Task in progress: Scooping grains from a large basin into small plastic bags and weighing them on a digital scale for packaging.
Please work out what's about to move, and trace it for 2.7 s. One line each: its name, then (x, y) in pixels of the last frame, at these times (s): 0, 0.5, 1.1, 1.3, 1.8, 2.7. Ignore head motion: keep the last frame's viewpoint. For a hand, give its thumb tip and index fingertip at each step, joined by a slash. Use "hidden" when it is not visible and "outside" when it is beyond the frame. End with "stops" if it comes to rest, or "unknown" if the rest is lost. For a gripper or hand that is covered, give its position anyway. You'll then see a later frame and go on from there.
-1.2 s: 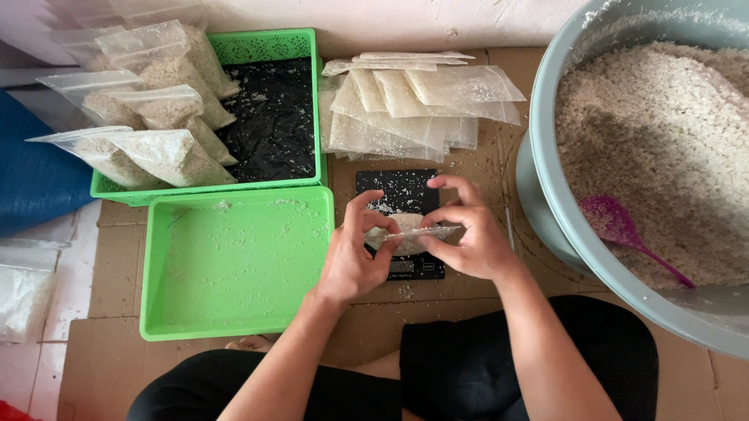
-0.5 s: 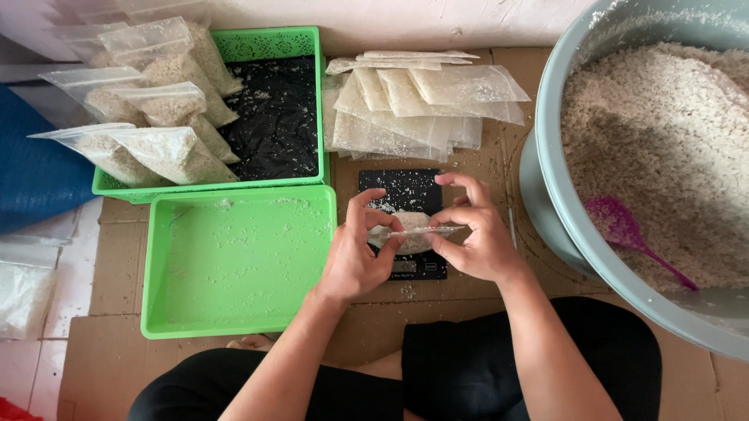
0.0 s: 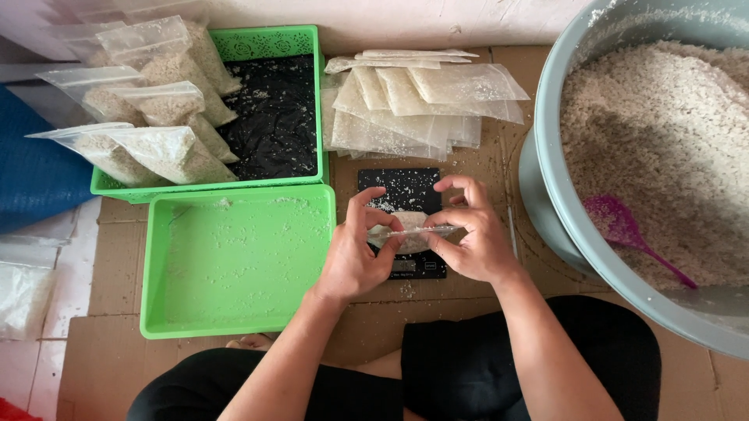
left hand: (402, 239)/(382, 189) (398, 235)/(381, 187) (401, 235)/(381, 187) (401, 236)/(381, 187) (391, 236)/(381, 189) (372, 238)/(367, 197)
right hand: (423, 237)/(430, 233) (452, 232)/(454, 231) (443, 233)/(447, 231) stops

